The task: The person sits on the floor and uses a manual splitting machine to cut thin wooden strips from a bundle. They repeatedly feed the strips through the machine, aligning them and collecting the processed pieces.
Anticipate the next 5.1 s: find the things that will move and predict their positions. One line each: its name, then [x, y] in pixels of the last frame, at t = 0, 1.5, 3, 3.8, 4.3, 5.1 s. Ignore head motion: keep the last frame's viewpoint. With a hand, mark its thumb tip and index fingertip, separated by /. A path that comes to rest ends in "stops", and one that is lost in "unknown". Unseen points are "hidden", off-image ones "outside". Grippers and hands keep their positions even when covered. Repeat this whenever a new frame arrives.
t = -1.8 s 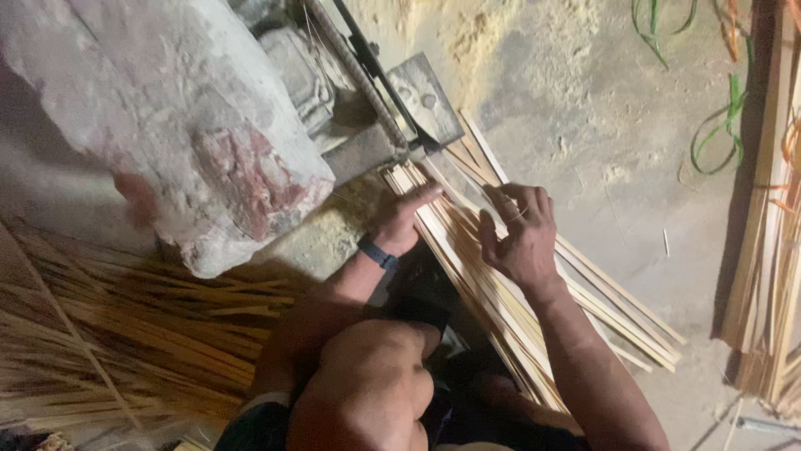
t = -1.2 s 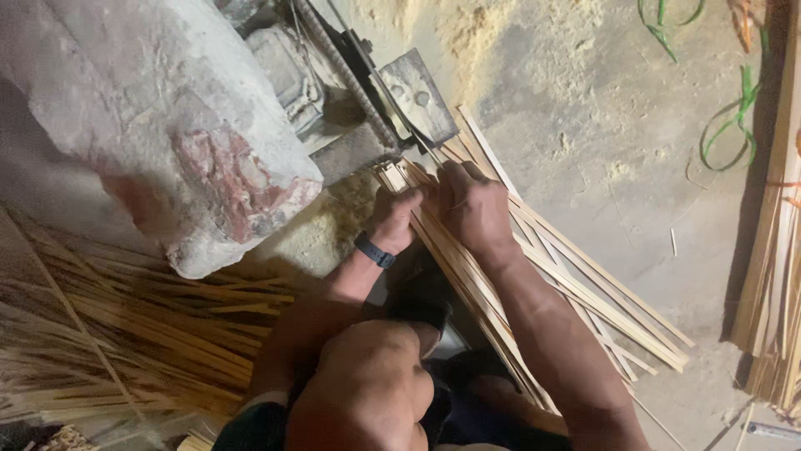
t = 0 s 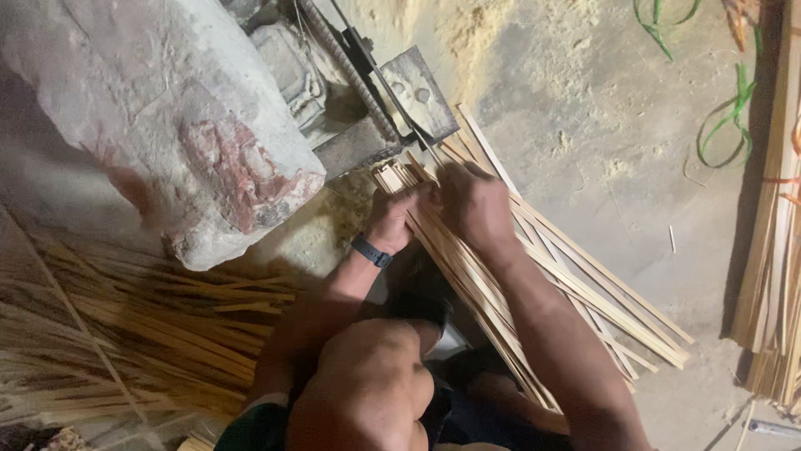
left hand: [419, 190]/[429, 186] [418, 193]/[423, 178] [418, 196]/[422, 193] [416, 194]/[421, 179] [401, 211]/[401, 196] [415, 190]/[425, 181]
right hand: [438, 179]/[446, 177] [435, 171]/[441, 176] [450, 173]/[448, 175] [464, 204]/[472, 187] [461, 206]/[469, 200] [445, 178]/[444, 181]

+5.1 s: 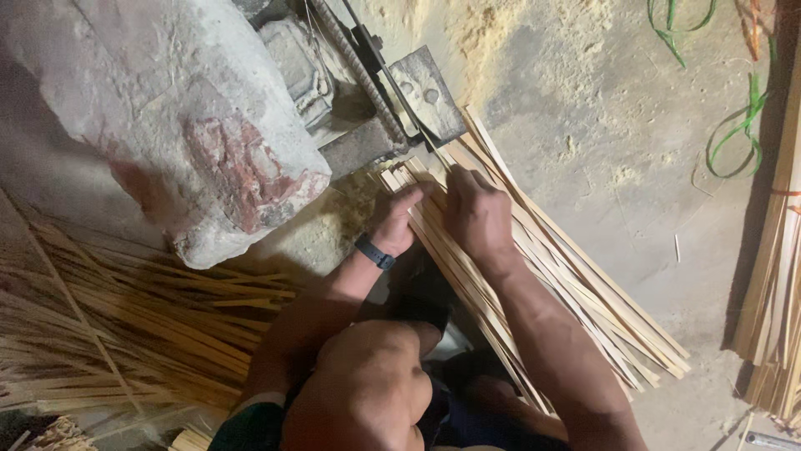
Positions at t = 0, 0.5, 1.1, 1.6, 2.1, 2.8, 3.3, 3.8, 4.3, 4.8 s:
thin wooden strip: hidden [527, 260] [522, 252] [463, 187] hidden hidden hidden hidden hidden hidden
thin wooden strip: hidden hidden hidden hidden [525, 259] [482, 211] hidden hidden hidden hidden
thin wooden strip: hidden hidden hidden hidden hidden hidden [524, 256] [460, 184] hidden hidden
thin wooden strip: hidden hidden hidden hidden hidden hidden hidden hidden [523, 253] [457, 180]
left hand: [421, 190]/[431, 182] [435, 185]/[441, 179] [428, 187]/[435, 182] [425, 189]/[427, 175] [435, 190]/[447, 180] [424, 191]/[433, 184] [438, 193]/[445, 179] [424, 189]/[433, 183] [431, 188]/[439, 186] [423, 188]/[428, 173]
right hand: [452, 180]/[451, 183] [478, 212]/[475, 199] [478, 195]/[477, 197] [448, 176]/[447, 169] [471, 220]/[468, 205] [455, 176]/[455, 176] [483, 209]/[487, 193] [445, 178]/[447, 173] [475, 208]/[475, 200] [437, 166]/[440, 163]

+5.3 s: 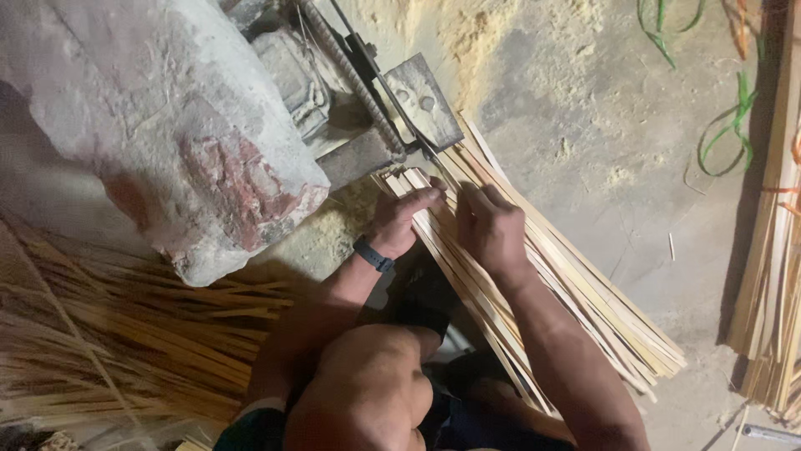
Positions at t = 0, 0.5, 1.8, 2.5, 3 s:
thin wooden strip: hidden hidden hidden [520, 261] [461, 204]
left hand: [427, 198]/[434, 189] [436, 197]/[440, 198] [419, 201]/[429, 190] [433, 211]/[446, 209] [423, 206]/[435, 205]
right hand: [464, 197]/[461, 198] [483, 220]/[479, 204] [439, 180]/[444, 182] [481, 221]/[476, 228] [453, 189]/[452, 201]

